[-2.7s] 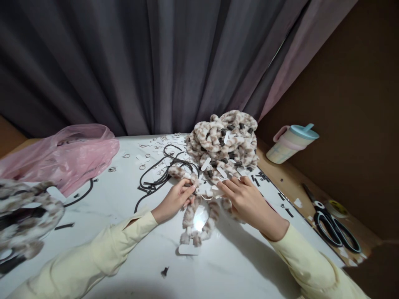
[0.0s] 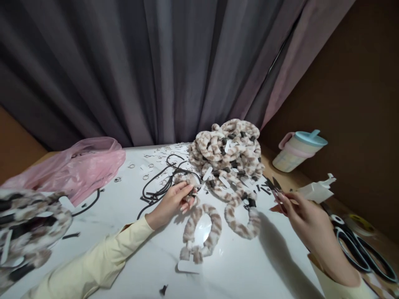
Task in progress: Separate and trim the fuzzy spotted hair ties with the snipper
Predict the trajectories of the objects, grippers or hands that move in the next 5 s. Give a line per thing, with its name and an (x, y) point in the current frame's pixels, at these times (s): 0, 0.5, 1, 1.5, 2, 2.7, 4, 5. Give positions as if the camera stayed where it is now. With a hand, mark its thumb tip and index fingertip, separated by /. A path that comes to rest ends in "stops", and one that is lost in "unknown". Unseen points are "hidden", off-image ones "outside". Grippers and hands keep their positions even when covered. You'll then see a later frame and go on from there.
pink-handled thread snipper: (277, 192) (222, 206) (213, 205) (211, 206) stops
right hand: (278, 196)/(277, 201) (216, 208)/(220, 207) (209, 209)/(211, 213) (208, 211)/(209, 213) (210, 212)/(210, 212) (208, 209)/(209, 212) (209, 211)/(209, 213) (211, 212)/(209, 208)

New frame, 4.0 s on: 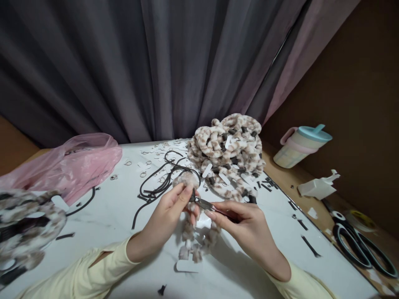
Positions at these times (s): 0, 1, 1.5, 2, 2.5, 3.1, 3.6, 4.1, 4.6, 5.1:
left hand: (196, 185)/(197, 199) (194, 183)/(194, 198) (195, 186)/(195, 199) (191, 189)/(190, 203) (187, 184)/(190, 192) (189, 179)/(192, 189) (191, 183)/(196, 192) (193, 184)/(198, 193) (194, 188)/(202, 196) (192, 183)/(197, 187)
right hand: (209, 211)/(209, 213) (212, 212)/(209, 208) (212, 215)/(208, 208) (206, 216)/(204, 206) (200, 210)/(201, 216) (208, 205)/(209, 214) (205, 207)/(207, 215) (208, 209)/(212, 221) (205, 211)/(210, 222) (209, 206)/(213, 212)

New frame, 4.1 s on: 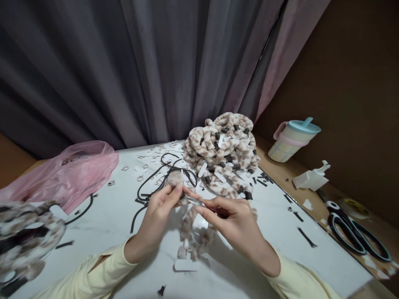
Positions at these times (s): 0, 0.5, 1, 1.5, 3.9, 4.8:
pink-handled thread snipper: (203, 204) (203, 206) (205, 201) (204, 205) (275, 205) (275, 207)
fuzzy spotted hair tie: (177, 184) (179, 185) (178, 185) (180, 187) (161, 208) (165, 209)
left hand: (184, 184)/(191, 192) (185, 187)/(194, 195) (183, 183)/(190, 187) (186, 185)/(192, 190) (158, 204)/(156, 200) (163, 220)/(167, 220)
right hand: (199, 207)/(204, 218) (197, 209)/(203, 220) (201, 204)/(205, 209) (199, 206)/(207, 214) (272, 206)/(278, 210) (175, 218)/(167, 218)

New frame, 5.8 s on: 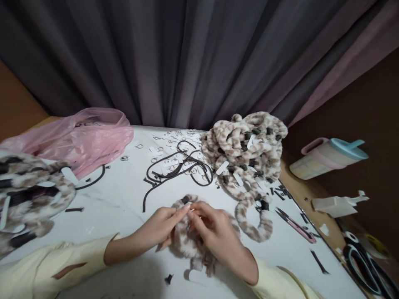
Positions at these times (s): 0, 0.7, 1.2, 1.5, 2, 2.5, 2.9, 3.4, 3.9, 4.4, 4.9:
pink-handled thread snipper: (297, 226) (297, 226) (297, 226) (297, 226) (297, 226) (297, 226) (297, 226) (292, 216) (272, 253) (247, 239) (246, 239)
fuzzy spotted hair tie: (188, 224) (190, 224) (184, 222) (184, 225) (182, 227) (186, 231) (211, 231) (236, 228) (243, 231) (237, 233) (240, 233)
left hand: (188, 206)/(183, 229) (190, 208)/(187, 219) (190, 202)/(185, 214) (193, 209)/(182, 216) (187, 199)/(178, 213) (193, 201)/(191, 218) (204, 206)/(202, 229) (229, 212)/(228, 232) (232, 212)/(236, 230) (237, 221)/(236, 227) (239, 221)/(226, 237)
right hand: (190, 210)/(187, 215) (190, 219)/(184, 210) (192, 216)/(187, 210) (194, 217)/(189, 211) (192, 218)/(190, 213) (197, 217)/(192, 213) (257, 217)/(248, 208) (299, 221)/(294, 225) (270, 257)/(256, 242) (250, 241)/(240, 253) (252, 238)/(246, 255)

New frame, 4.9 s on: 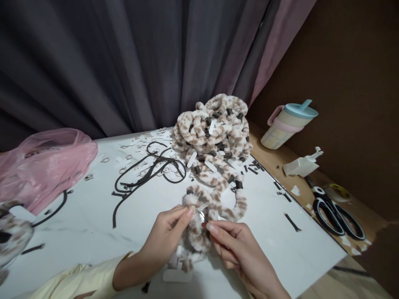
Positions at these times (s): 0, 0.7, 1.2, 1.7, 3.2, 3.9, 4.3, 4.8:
pink-handled thread snipper: (208, 224) (206, 221) (227, 211) (222, 220) (297, 200) (270, 200) stops
fuzzy spotted hair tie: (200, 221) (199, 221) (203, 215) (202, 217) (204, 224) (203, 223) (192, 229) (192, 226)
left hand: (197, 209)/(190, 228) (195, 210)/(184, 229) (193, 207)/(186, 225) (197, 213)/(190, 225) (195, 222)/(193, 232) (196, 229)/(186, 235) (190, 215)/(185, 225) (192, 206)/(191, 217)
right hand: (208, 223)/(209, 240) (206, 222)/(206, 238) (216, 212)/(216, 210) (209, 217)/(205, 219) (301, 204)/(296, 206) (272, 201)/(267, 191) (191, 220)/(181, 213) (194, 208)/(192, 208)

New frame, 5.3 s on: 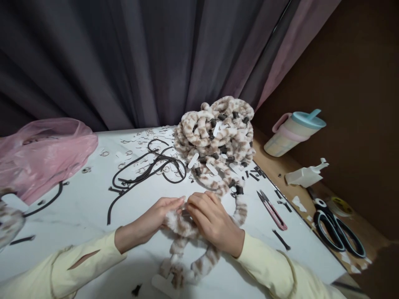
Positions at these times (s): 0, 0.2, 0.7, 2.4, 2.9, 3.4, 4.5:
right hand: (192, 211)/(183, 209) (192, 213)/(185, 212) (188, 209)/(190, 210) (141, 218)/(139, 221) (138, 229)/(138, 230) (136, 240)/(135, 232) (133, 243)/(135, 232)

